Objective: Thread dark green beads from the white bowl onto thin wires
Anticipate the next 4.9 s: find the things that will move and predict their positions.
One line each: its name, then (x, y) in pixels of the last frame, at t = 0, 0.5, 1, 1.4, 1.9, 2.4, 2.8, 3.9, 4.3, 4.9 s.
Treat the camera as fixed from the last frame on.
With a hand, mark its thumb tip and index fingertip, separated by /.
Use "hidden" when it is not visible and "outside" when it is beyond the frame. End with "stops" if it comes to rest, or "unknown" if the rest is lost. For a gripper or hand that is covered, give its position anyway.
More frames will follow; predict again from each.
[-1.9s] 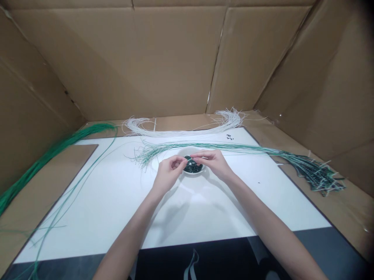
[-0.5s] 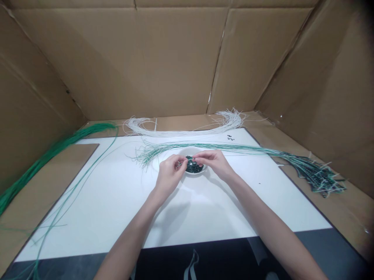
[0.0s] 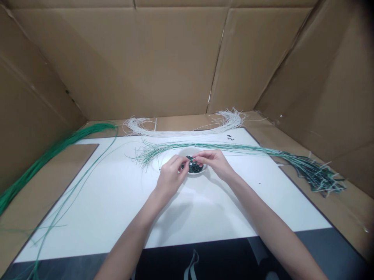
right hand: (195, 159)/(193, 158) (197, 157)/(194, 158) (197, 157)/(194, 158) (197, 159)/(193, 156) (197, 157)/(194, 160) (196, 156)/(195, 160) (194, 159)/(193, 164) (197, 167)/(194, 171) (197, 167)/(191, 169) (197, 157)/(195, 154)

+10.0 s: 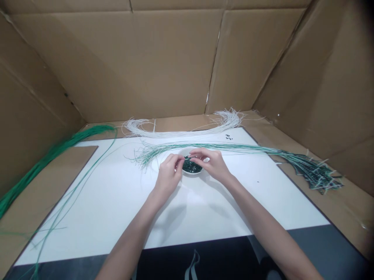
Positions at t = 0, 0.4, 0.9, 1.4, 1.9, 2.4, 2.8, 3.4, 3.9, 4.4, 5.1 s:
right hand: (192, 160)/(190, 156) (195, 167)/(189, 163) (193, 162)/(191, 164) (197, 152)/(194, 153) stops

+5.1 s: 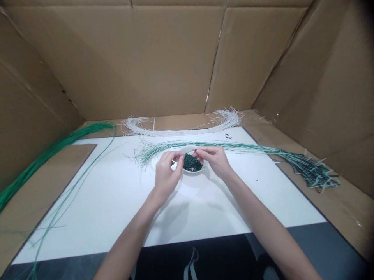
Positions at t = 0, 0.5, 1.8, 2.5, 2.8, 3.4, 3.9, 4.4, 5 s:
right hand: (197, 152)/(194, 152) (198, 152)/(193, 150) (198, 153)/(194, 152) (196, 153)/(194, 150) (194, 153)/(192, 151) (188, 169)/(185, 166) (190, 158)/(186, 157) (198, 148)/(194, 144) (197, 151)/(195, 147)

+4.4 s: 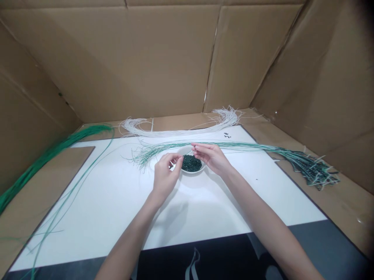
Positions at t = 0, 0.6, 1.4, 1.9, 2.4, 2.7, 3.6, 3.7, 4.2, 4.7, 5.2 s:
right hand: (196, 148)/(192, 145) (195, 152)/(193, 148) (195, 152)/(193, 150) (195, 154)/(194, 150) (194, 155)/(193, 152) (194, 155)/(192, 153) (194, 154)/(193, 149) stops

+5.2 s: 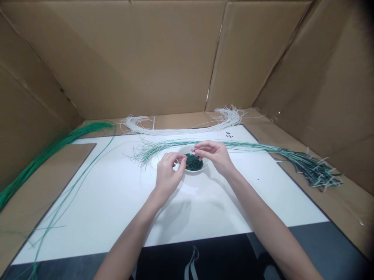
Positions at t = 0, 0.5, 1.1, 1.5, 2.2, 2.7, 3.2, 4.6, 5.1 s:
right hand: (196, 153)/(195, 148) (192, 157)/(190, 152) (191, 170)/(188, 168) (190, 166)/(191, 166) (196, 151)/(193, 146) (197, 152)/(194, 148) (196, 151)/(194, 148) (194, 153)/(193, 153) (196, 151)/(193, 151)

